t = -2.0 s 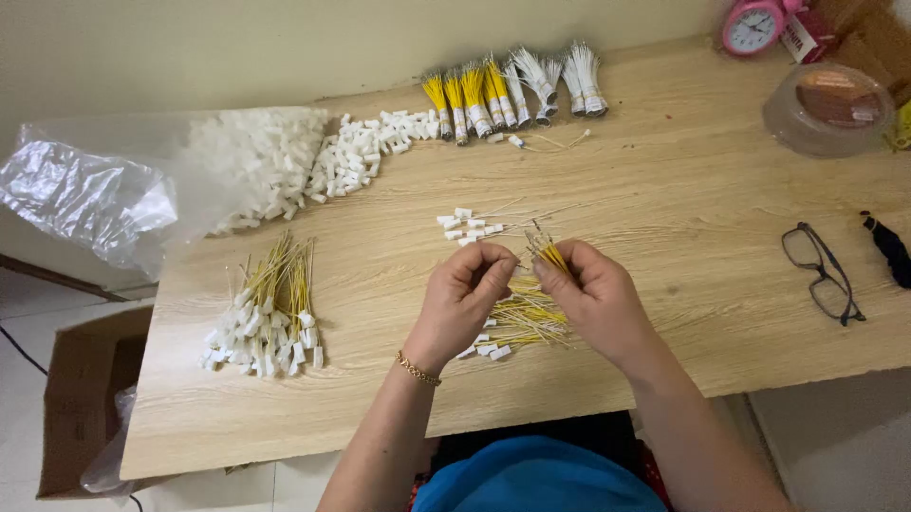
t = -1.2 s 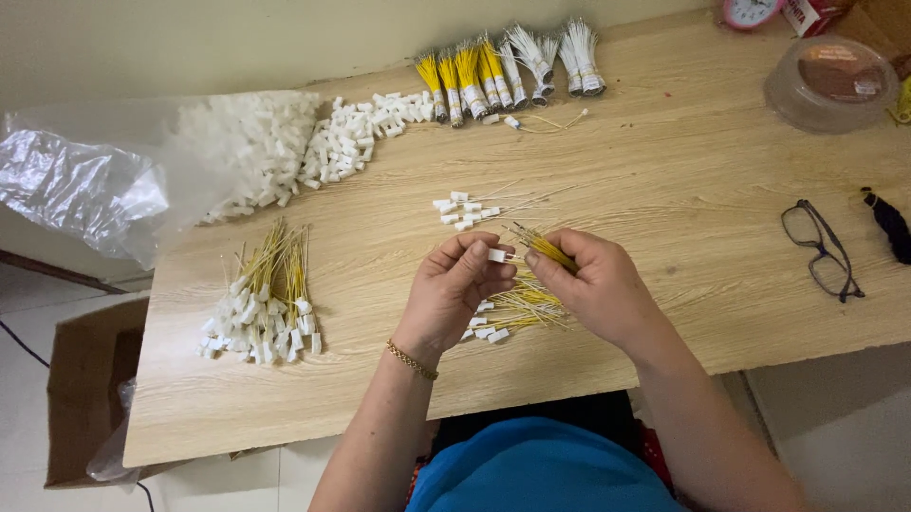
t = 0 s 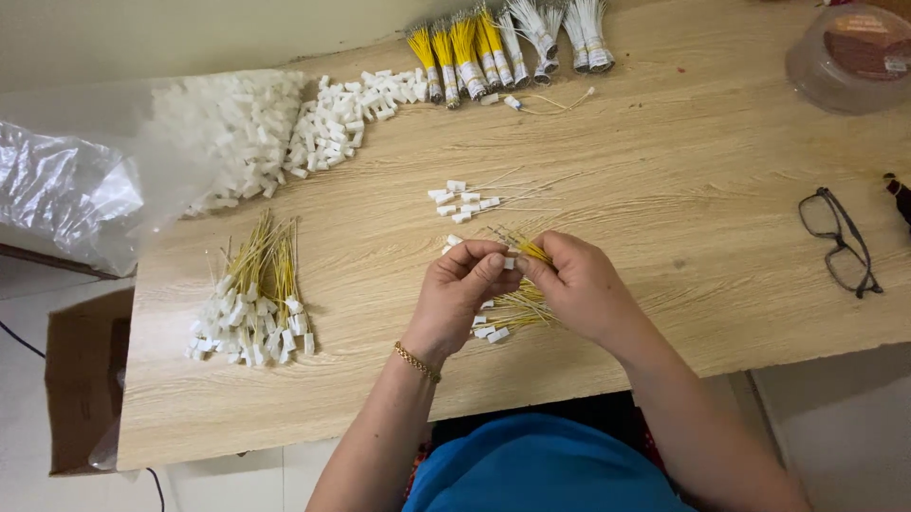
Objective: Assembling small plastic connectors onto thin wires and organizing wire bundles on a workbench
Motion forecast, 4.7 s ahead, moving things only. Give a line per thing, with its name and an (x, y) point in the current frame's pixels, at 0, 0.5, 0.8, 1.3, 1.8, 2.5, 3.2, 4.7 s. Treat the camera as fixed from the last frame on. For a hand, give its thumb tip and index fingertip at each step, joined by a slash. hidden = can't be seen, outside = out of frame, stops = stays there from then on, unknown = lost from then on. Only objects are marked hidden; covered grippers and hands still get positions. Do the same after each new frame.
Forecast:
bunch of yellow wires: (531, 249) (532, 218) (539, 198) (532, 222) (555, 249) (547, 249) (536, 246) (575, 181)
white connector with wire: (508, 263) (454, 231) (454, 231) hidden hidden hidden hidden hidden
white connector with wire: hidden hidden hidden (475, 213) (515, 263) (502, 259) (501, 262) hidden
left hand: (499, 257)/(503, 249) (452, 183)/(453, 167) (456, 188)/(454, 182) (488, 221)/(493, 208) (511, 257)/(513, 255) (488, 252)/(496, 243) (487, 254)/(492, 247) (485, 213)/(482, 201)
right hand: (525, 262)/(531, 268) (528, 225)/(527, 233) (537, 207)/(533, 219) (523, 236)/(524, 238) (533, 262)/(541, 262) (529, 262)/(528, 262) (522, 261)/(529, 266) (566, 188)/(552, 191)

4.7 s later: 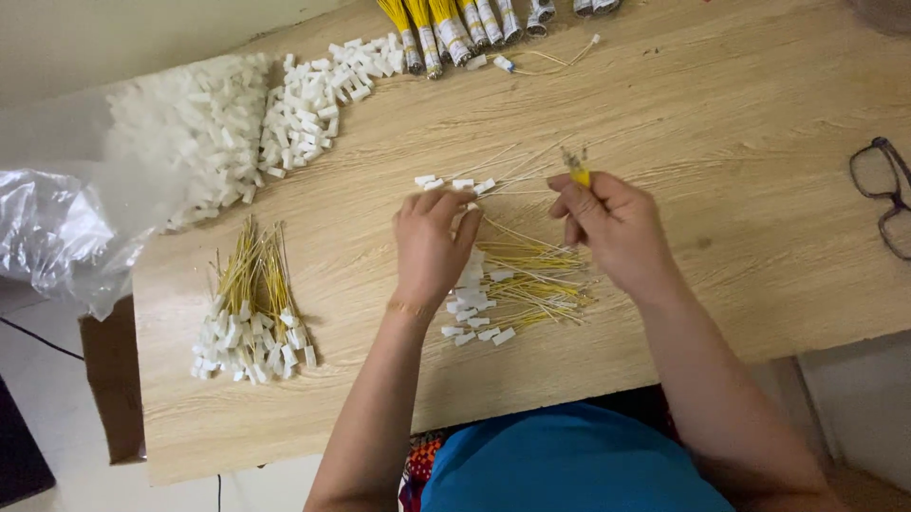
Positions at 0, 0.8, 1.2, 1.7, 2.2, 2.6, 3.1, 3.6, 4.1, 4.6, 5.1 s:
bunch of yellow wires: (579, 175) (547, 223) (544, 241) (547, 259) (541, 263) (531, 261) (512, 249) (501, 246) (499, 238) (513, 225) (554, 213)
white connector with wire: (468, 206) (495, 222) (480, 263) (470, 261) (492, 266) (494, 269) (487, 260) (483, 248) (461, 233) hidden hidden
left hand: (479, 211)/(474, 198) (500, 229)/(502, 213) (495, 263)/(498, 254) (482, 264)/(482, 242) (477, 260)/(491, 246) (485, 259)/(494, 245) (479, 253)/(486, 240) (474, 257)/(479, 245) (448, 187)/(447, 175) (472, 187)/(468, 179) (468, 189)/(473, 182)
right hand: (567, 186)/(552, 186) (531, 229)/(530, 237) (526, 252)/(529, 260) (517, 277)/(518, 268) (517, 277)/(522, 274) (508, 275)/(513, 281) (497, 258)/(508, 267) (491, 250)/(503, 262) (496, 249)/(505, 257) (504, 230)/(505, 231) (538, 227)/(528, 227)

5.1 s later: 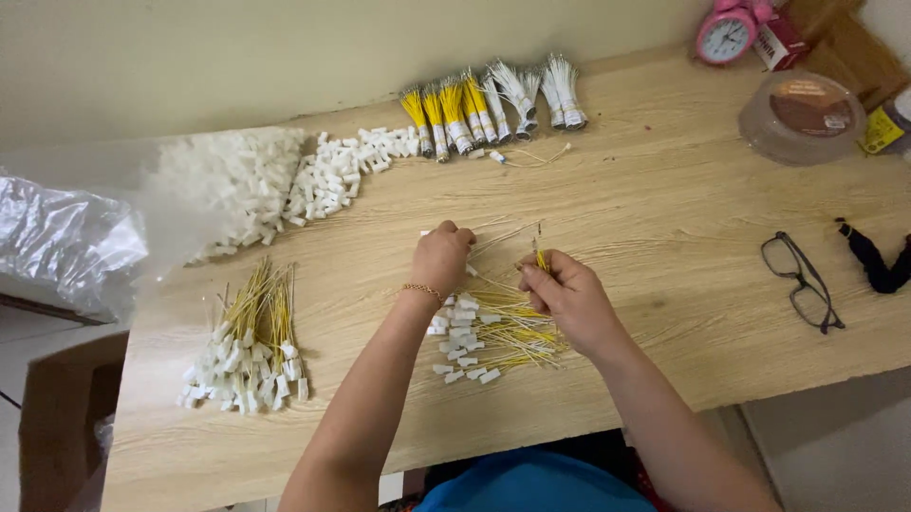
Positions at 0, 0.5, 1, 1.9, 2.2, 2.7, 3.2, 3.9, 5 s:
bunch of yellow wires: (541, 259) (561, 274) (539, 287) (531, 293) (536, 294) (527, 302) (503, 291) (546, 234) (650, 225)
white connector with wire: (468, 239) (452, 232) (475, 287) (482, 295) (487, 303) (488, 307) (475, 303) hidden hidden
left hand: (465, 249)/(470, 244) (452, 234)/(459, 224) (481, 293)/(474, 267) (467, 284)/(482, 285) (473, 288)/(483, 293) (478, 294)/(482, 299) (469, 294)/(469, 299) (467, 259)/(460, 259) (536, 348)/(536, 336)
right hand: (528, 269)/(520, 269) (535, 281)/(535, 283) (507, 295)/(507, 293) (507, 304)/(512, 300) (506, 307)/(515, 304) (503, 309)/(509, 307) (492, 300)/(493, 303) (537, 240)/(531, 243) (635, 226)/(632, 225)

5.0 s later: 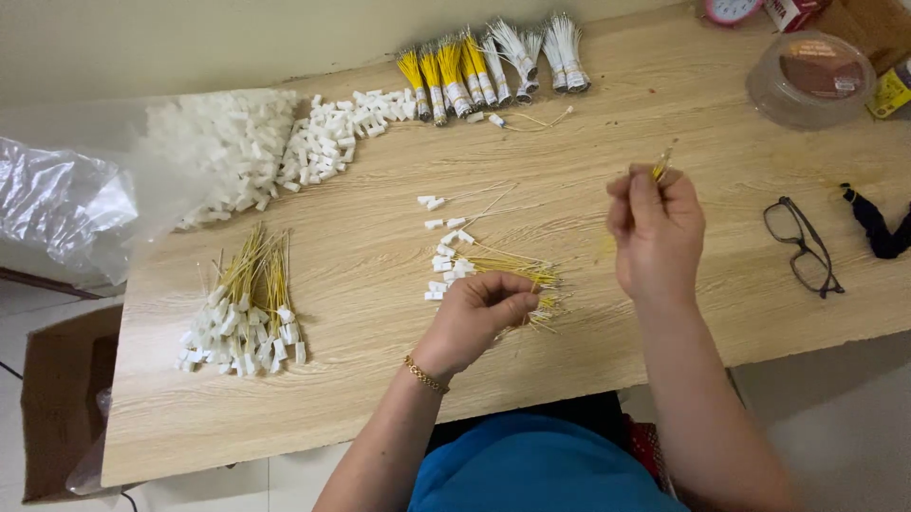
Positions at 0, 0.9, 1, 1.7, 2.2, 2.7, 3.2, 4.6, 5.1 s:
bunch of yellow wires: (658, 171) (546, 222) (544, 217) (540, 197) (533, 216) (530, 180) (512, 211) (507, 236) (490, 249)
single yellow wire: (538, 289) (531, 264) (528, 256) hidden hidden hidden hidden hidden hidden
white connector with wire: (455, 222) (455, 222) (455, 222) (457, 218) (458, 215) (452, 192) (461, 227) (470, 245) (467, 263)
left hand: (538, 302)/(538, 291) (531, 285)/(531, 274) (526, 277)/(526, 269) (458, 218)/(457, 212) (459, 222)/(461, 213) (454, 203)/(456, 185) (444, 212)/(468, 215) (450, 219)/(481, 234) (450, 239)/(473, 255)
right hand: (642, 173)/(639, 172) (524, 224)/(518, 229) (523, 219)/(518, 229) (522, 202)/(515, 205) (512, 222)/(510, 227) (500, 190)/(501, 185) (493, 219)/(494, 216) (493, 242)/(494, 240) (483, 256)/(483, 253)

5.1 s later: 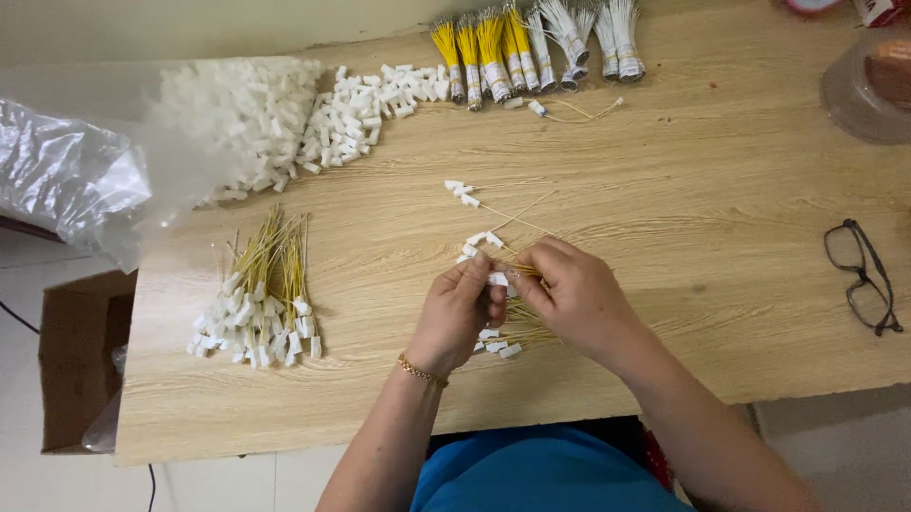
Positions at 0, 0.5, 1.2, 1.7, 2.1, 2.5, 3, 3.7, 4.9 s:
bunch of yellow wires: (527, 269) (522, 265) (522, 272) (535, 211) (523, 231) (559, 250) (570, 263) (561, 266) (529, 256)
white connector with wire: (470, 201) (470, 201) (470, 201) (465, 202) (493, 231) (505, 261) (517, 265) (513, 267) hidden
left hand: (481, 252)/(505, 270) (471, 240)/(498, 256) (455, 217)/(459, 205) (469, 209)/(469, 199) (503, 234)/(506, 224) (525, 256)/(527, 254) (508, 256)/(517, 251) (498, 255)/(509, 249) (479, 244)/(474, 227)
right hand: (517, 276)/(518, 273) (511, 266)/(508, 268) (524, 270)/(523, 284) (536, 220)/(529, 225) (530, 236)/(525, 245) (544, 257)/(544, 259) (553, 270)/(551, 270) (539, 273)/(537, 274) (522, 264)/(528, 276)

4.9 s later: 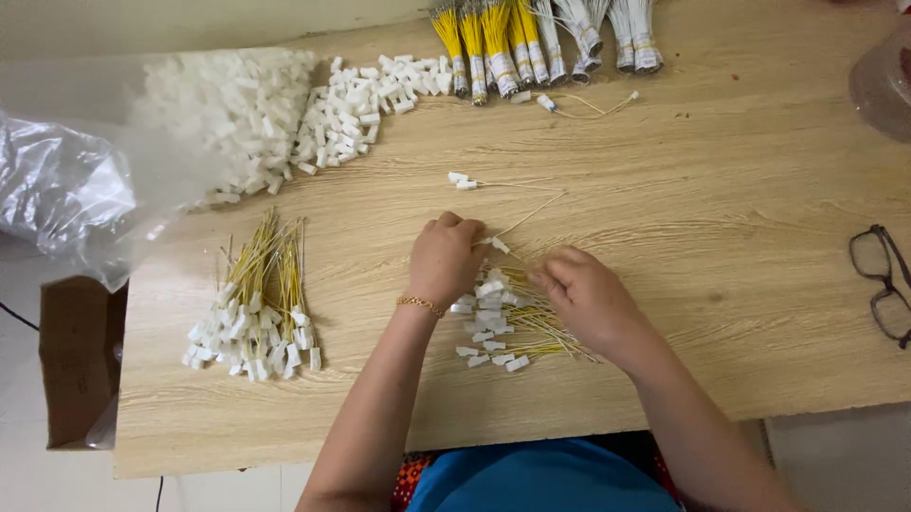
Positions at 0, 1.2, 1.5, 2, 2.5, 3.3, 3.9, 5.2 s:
bunch of yellow wires: (541, 270) (561, 282) (573, 298) (600, 270) (590, 286) (584, 287) (567, 282) (566, 240)
white connector with wire: (483, 242) (533, 285) (536, 299) (529, 292) (527, 284) (526, 285) (526, 283) (494, 244)
left hand: (486, 250)/(481, 232) (534, 284)/(538, 281) (549, 295)/(551, 293) (542, 289)/(547, 291) (516, 277)/(520, 264) (510, 276)/(522, 266) (510, 274)/(519, 267) (454, 183)/(461, 178)
right hand: (534, 279)/(539, 291) (554, 294)/(557, 301) (555, 308)/(559, 315) (579, 274)/(570, 282) (565, 291)/(563, 290) (554, 290)/(558, 296) (555, 284)/(553, 290) (556, 239)/(549, 232)

